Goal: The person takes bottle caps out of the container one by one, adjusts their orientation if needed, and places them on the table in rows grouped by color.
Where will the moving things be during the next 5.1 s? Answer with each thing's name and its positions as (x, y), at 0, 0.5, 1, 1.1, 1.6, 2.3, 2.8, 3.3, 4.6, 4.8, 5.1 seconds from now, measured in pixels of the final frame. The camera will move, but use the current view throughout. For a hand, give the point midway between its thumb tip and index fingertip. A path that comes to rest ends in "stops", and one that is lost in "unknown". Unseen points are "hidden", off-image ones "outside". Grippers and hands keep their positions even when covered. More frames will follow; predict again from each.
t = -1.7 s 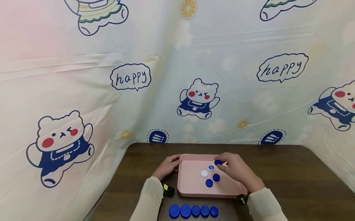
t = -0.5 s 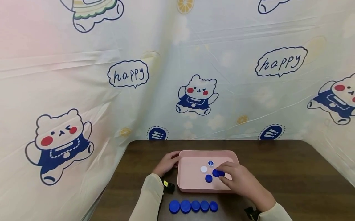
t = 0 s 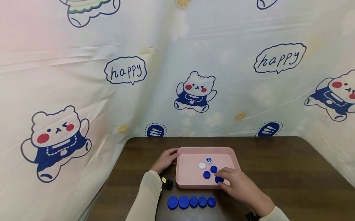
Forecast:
blue bottle cap: (219, 180) (219, 184) (219, 190) (219, 192) (220, 197) (220, 201) stops
right hand: (211, 182) (211, 186) (211, 193) (211, 194) (211, 200) (212, 202) (210, 204) (210, 203) (204, 183) (201, 180) (198, 177)

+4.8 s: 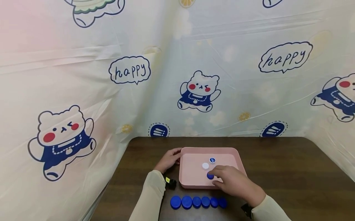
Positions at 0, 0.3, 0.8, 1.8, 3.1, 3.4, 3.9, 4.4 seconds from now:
right hand: (205, 181) (202, 177) (199, 172) (201, 171) (202, 174) (202, 175) (203, 172) (204, 171)

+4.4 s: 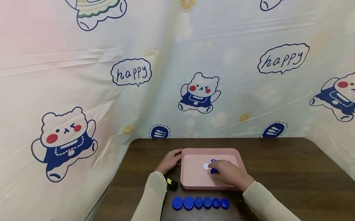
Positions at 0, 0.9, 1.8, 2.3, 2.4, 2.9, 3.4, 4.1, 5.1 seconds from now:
blue bottle cap: (214, 171) (221, 172) (222, 175) (224, 176) (223, 176) (227, 178) (232, 181) (234, 186) (234, 194)
right hand: (205, 172) (211, 173) (212, 176) (214, 178) (214, 178) (218, 179) (223, 183) (225, 188) (226, 197)

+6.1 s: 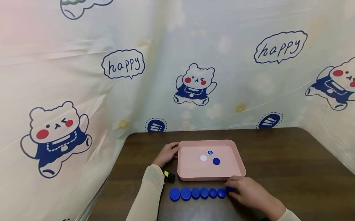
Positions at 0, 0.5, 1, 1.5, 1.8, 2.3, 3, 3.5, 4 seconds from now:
right hand: (222, 192) (222, 193) (221, 194) (221, 196) (221, 196) (221, 195) (223, 194) (218, 182) (215, 168)

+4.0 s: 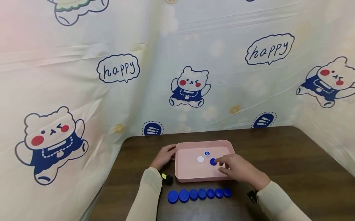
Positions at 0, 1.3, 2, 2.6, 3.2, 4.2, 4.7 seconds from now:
right hand: (212, 168) (206, 166) (204, 166) (206, 165) (206, 162) (206, 163) (208, 166)

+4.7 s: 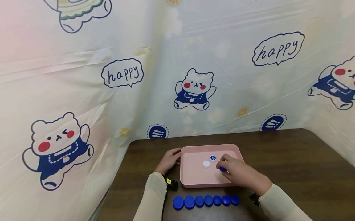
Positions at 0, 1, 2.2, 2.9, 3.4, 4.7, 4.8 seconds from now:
blue bottle cap: (223, 169) (236, 180) (246, 191) (245, 198) (245, 199) stops
right hand: (214, 172) (226, 183) (236, 194) (237, 200) (236, 201) (234, 203) (235, 204)

